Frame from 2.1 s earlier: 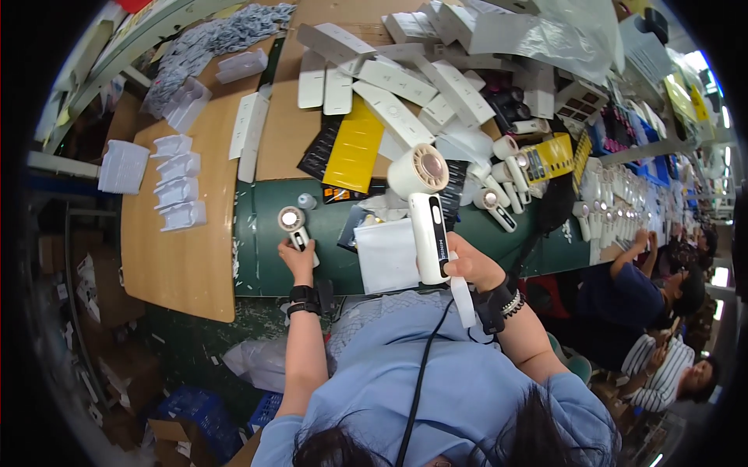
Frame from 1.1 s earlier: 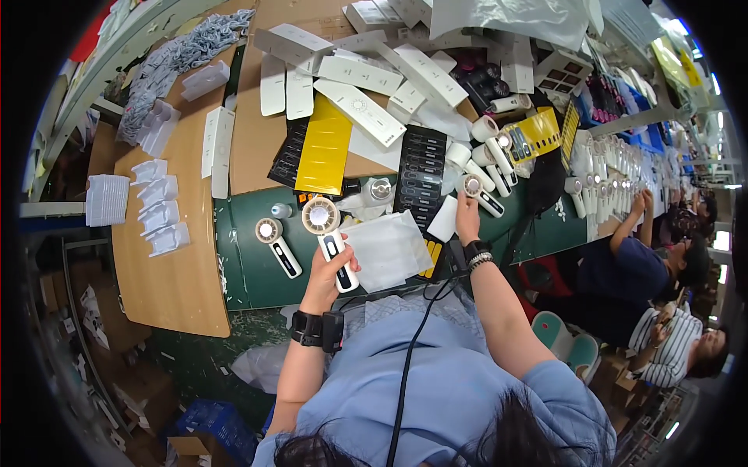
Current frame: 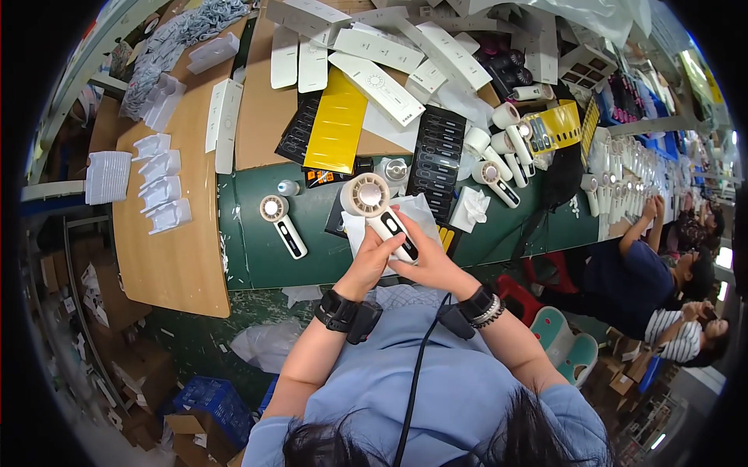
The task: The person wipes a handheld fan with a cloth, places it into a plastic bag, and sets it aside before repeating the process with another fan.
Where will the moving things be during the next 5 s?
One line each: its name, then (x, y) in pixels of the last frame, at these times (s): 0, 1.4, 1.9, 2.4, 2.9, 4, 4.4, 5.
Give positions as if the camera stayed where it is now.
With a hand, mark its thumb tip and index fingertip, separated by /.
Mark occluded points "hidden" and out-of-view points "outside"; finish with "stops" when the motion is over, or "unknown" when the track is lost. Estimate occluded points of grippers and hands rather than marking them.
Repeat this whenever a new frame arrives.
white handheld fan: (382, 217) (452, 238) (448, 255) (437, 260) (393, 254) (399, 237) (405, 268) (408, 259)
translucent white plastic bag: (403, 228) (391, 235) (388, 236) (392, 239) (394, 236) (399, 251) (399, 233) (399, 236)
left hand: (400, 236)/(393, 210) (383, 268)/(386, 260) (371, 263)/(371, 258) (378, 253)/(376, 252) (383, 253)/(384, 247) (393, 255)/(390, 252) (404, 249)/(395, 252) (389, 242)/(389, 243)
right hand: (398, 257)/(400, 214) (454, 272)/(459, 260) (452, 286)/(455, 277) (446, 287)/(449, 272) (412, 276)/(407, 255) (413, 264)/(410, 245) (426, 281)/(419, 261) (428, 277)/(422, 259)

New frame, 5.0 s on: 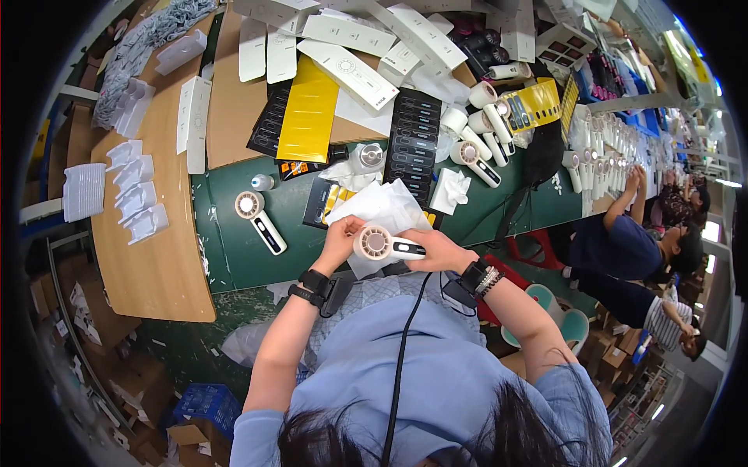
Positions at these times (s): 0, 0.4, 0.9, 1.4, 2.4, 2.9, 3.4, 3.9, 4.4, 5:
white handheld fan: (389, 245) (396, 242) (385, 236) (365, 240) (252, 300) (216, 315) (123, 235) (128, 229) (140, 234) (157, 219)
translucent white plastic bag: (379, 222) (376, 223) (354, 222) (328, 243) (253, 295) (212, 309) (116, 237) (124, 228) (139, 233) (157, 219)
white plastic packaging tray: (146, 223) (146, 223) (146, 223) (146, 223) (146, 223) (146, 223) (146, 223) (146, 223) (148, 236) (165, 221)
left hand: (369, 229)/(369, 231) (368, 228)/(369, 230) (380, 247)/(379, 243) (385, 246)/(383, 242) (315, 282)/(280, 246) (295, 280)/(280, 238) (133, 216)/(139, 222) (142, 220)/(138, 240) (147, 238)/(143, 243) (159, 223)/(166, 219)
right hand: (411, 262)/(404, 244) (419, 266)/(413, 244) (397, 266)/(396, 252) (381, 266)/(378, 250) (289, 290)/(286, 280) (236, 272)/(235, 272) (356, 178)/(346, 170) (358, 176)/(350, 175) (356, 177)/(349, 175) (366, 189)/(362, 186)

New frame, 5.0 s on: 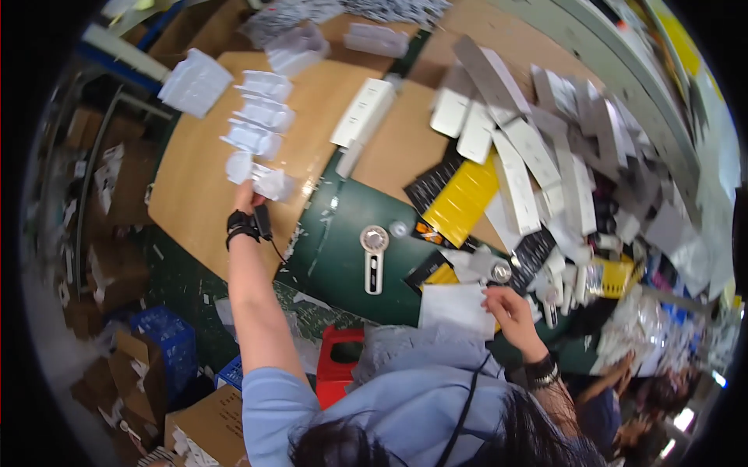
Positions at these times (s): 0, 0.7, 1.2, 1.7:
white handheld fan: (257, 176) (269, 163) stops
white handheld fan: (374, 257) (375, 258) (389, 315) (503, 359)
white wiping cloth: hidden (518, 308) (525, 313) (493, 328)
translucent white plastic bag: (257, 176) (269, 163) stops
white plastic packaging tray: (267, 186) (270, 171) stops
left hand: (252, 177)/(260, 178) (370, 257)/(353, 250) (372, 301)/(370, 282) (466, 298)/(495, 320)
right hand: (492, 300)/(488, 294) (517, 313)/(525, 308) (542, 319)/(545, 310) (497, 342)/(490, 337)

